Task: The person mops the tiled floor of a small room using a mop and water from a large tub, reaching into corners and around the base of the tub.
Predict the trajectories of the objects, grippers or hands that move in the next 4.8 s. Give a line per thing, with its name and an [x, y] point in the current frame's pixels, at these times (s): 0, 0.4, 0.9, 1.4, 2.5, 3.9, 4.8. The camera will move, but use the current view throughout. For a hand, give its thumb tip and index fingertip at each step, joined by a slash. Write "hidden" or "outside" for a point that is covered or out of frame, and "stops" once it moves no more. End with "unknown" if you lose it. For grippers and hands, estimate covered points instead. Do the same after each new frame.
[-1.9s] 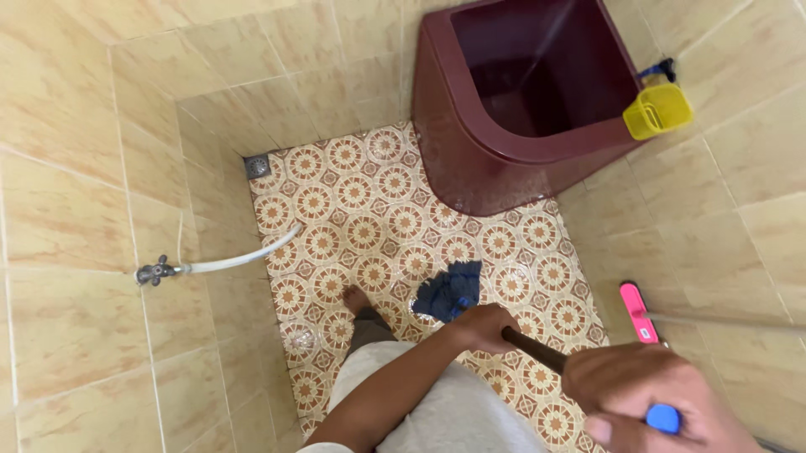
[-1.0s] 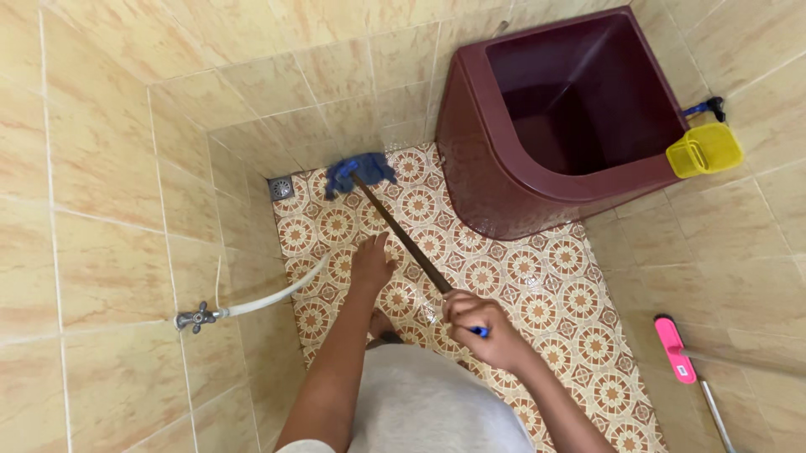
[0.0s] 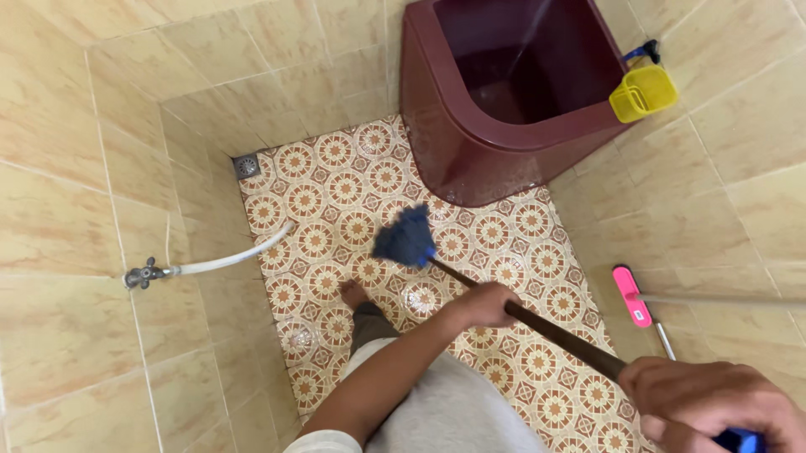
blue string mop with dark handle: [526, 317] [539, 336] [462, 226] [375, 133] [548, 347] [352, 150] [519, 314]
left hand: [519, 320]/[509, 324] [530, 343]/[516, 344] [457, 238]/[453, 247] [387, 190]/[380, 160] [542, 353]/[526, 354] [372, 201]/[357, 170] [518, 312]/[500, 318]
right hand: [655, 423]/[721, 440] [633, 423]/[695, 424] [518, 281]/[567, 281] [409, 210]/[431, 224] outside [391, 218]/[408, 237] [703, 419]/outside

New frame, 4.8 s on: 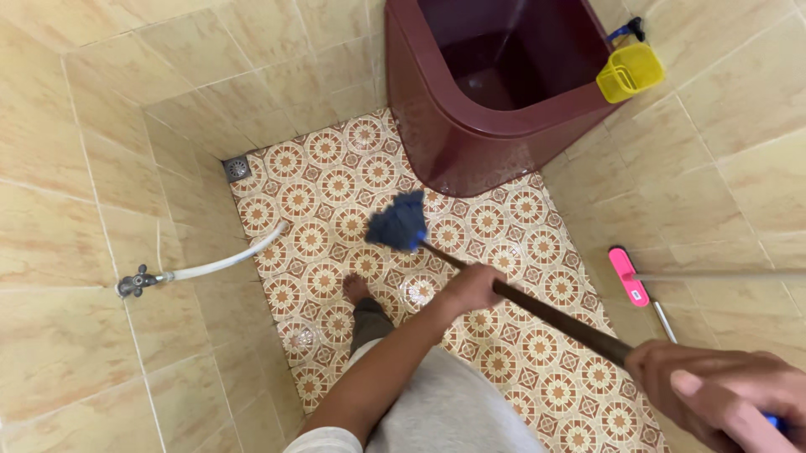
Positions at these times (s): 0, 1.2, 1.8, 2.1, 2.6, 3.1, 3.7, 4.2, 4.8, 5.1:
blue string mop with dark handle: [511, 293] [388, 168] [396, 153] [452, 213] [526, 323] [476, 261] [389, 150] [400, 140] [562, 316] [572, 374]
left hand: [512, 293]/[494, 300] [388, 198]/[383, 172] [387, 215]/[383, 179] [450, 231]/[441, 204] [522, 330]/[506, 333] [469, 277]/[465, 280] [385, 181]/[384, 155] [405, 192]/[393, 162] [550, 312]/[553, 314] [553, 371]/[543, 370]
right hand: [692, 379]/[728, 430] [429, 228]/[454, 245] [445, 221]/[471, 239] [534, 288]/[573, 308] [655, 409]/[717, 437] [550, 310]/[598, 330] [424, 201]/[450, 216] [454, 214]/[477, 235] [768, 446]/outside outside

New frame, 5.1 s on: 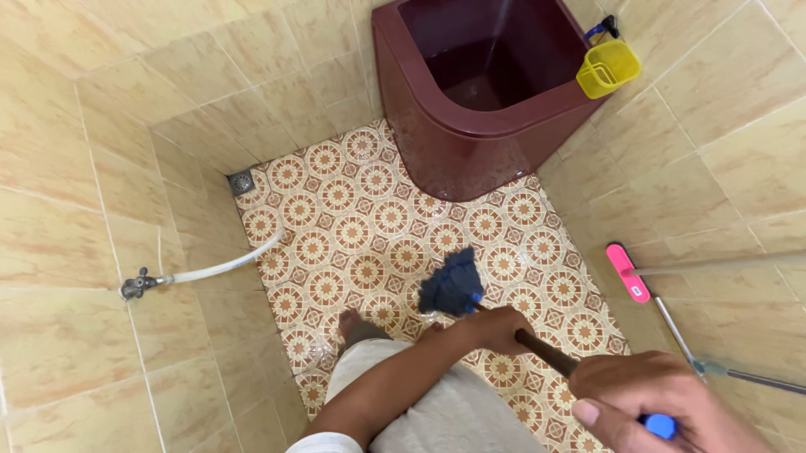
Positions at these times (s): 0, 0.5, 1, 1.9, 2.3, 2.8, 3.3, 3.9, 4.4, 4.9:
blue string mop with dark handle: [531, 344] [474, 304] [357, 234] [326, 252] [452, 325] [506, 387] [412, 280] [256, 180] [361, 233] [468, 340]
left hand: [528, 351]/[518, 350] [485, 312]/[474, 316] [370, 245]/[374, 237] [342, 259]/[344, 253] [461, 333]/[469, 333] [515, 384]/[497, 389] [420, 283]/[430, 277] [300, 234]/[284, 212] [375, 242]/[373, 227] [486, 351]/[473, 354]
right hand: [590, 418]/[644, 431] [555, 388]/[601, 390] [415, 247]/[421, 276] [402, 273]/[404, 305] [594, 407]/[613, 441] outside [508, 368]/[520, 369] [309, 231]/[313, 250] [421, 272]/[424, 299] [519, 404]/[540, 431]

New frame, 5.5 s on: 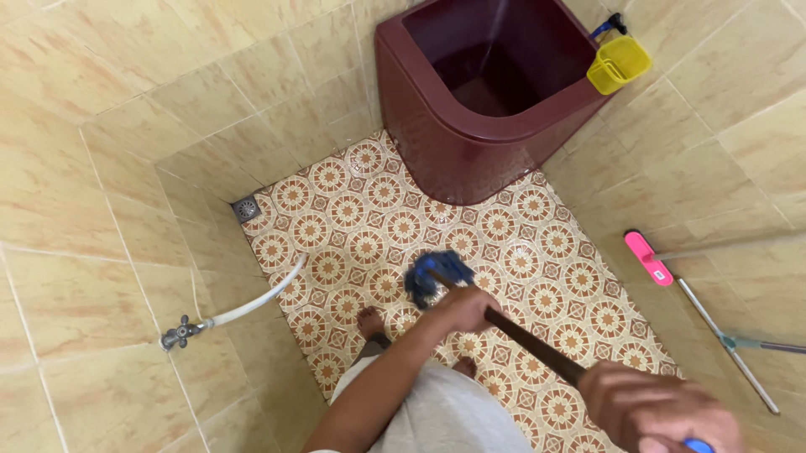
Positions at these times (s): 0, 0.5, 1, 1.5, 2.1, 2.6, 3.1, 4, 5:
blue string mop with dark handle: [502, 322] [372, 230] [428, 263] [604, 400] [584, 386] [435, 258] [396, 229] [643, 435] [443, 244]
left hand: [490, 322]/[493, 327] [384, 254]/[375, 226] [424, 266]/[421, 246] [581, 395]/[579, 395] [555, 381]/[548, 382] [426, 261]/[427, 245] [404, 254]/[397, 224] [619, 429]/[604, 429] [440, 245]/[437, 242]
right hand: [645, 437]/outside [416, 289]/[426, 309] [506, 329]/[521, 348] outside outside [510, 326]/[532, 347] [444, 291]/[446, 307] outside [504, 308]/[532, 328]

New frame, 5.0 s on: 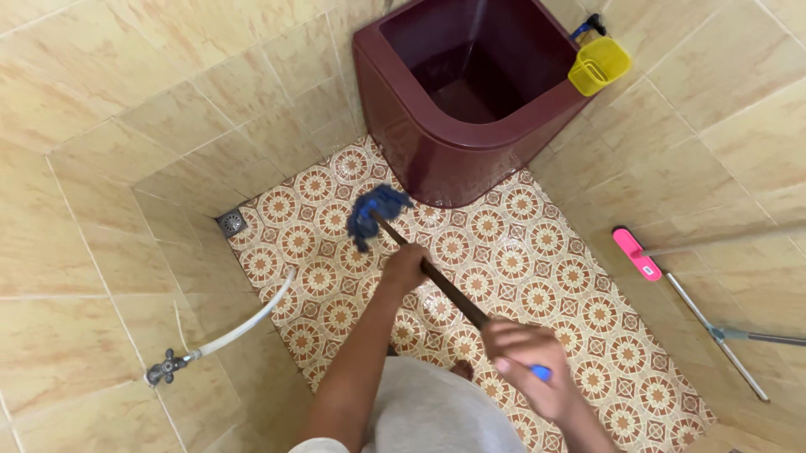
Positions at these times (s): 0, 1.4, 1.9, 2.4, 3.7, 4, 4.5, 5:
blue string mop with dark handle: [435, 274] [590, 433] [537, 398] [388, 269] [556, 397] [592, 444] [504, 343] [376, 241]
left hand: [432, 267]/[429, 265] [575, 409]/[562, 416] [521, 378]/[510, 382] [398, 271]/[396, 261] [548, 376]/[534, 387] [575, 427]/[564, 428] [487, 334]/[483, 335] [385, 252]/[370, 219]
right hand: [497, 356]/[527, 373] outside outside [432, 355]/[474, 363] outside outside outside [408, 308]/[435, 318]

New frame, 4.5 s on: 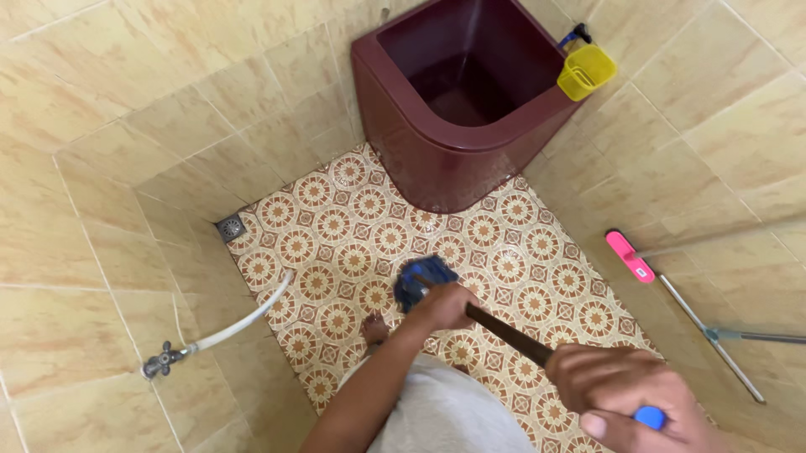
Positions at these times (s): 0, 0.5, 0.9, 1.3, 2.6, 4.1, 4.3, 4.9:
blue string mop with dark handle: [485, 320] [366, 229] [355, 221] [455, 294] [417, 257] [552, 391] [543, 385] [422, 257]
left hand: [474, 322]/[470, 323] [376, 244]/[362, 211] [385, 257]/[367, 223] [455, 296]/[451, 282] [420, 264]/[427, 262] [547, 390]/[533, 394] [537, 389]/[525, 390] [427, 267]/[430, 270]
right hand: [587, 425]/[634, 424] [393, 285]/[420, 296] [397, 278]/[415, 296] [538, 376]/[573, 383] [469, 327]/[506, 332] outside outside [492, 334]/[527, 340]

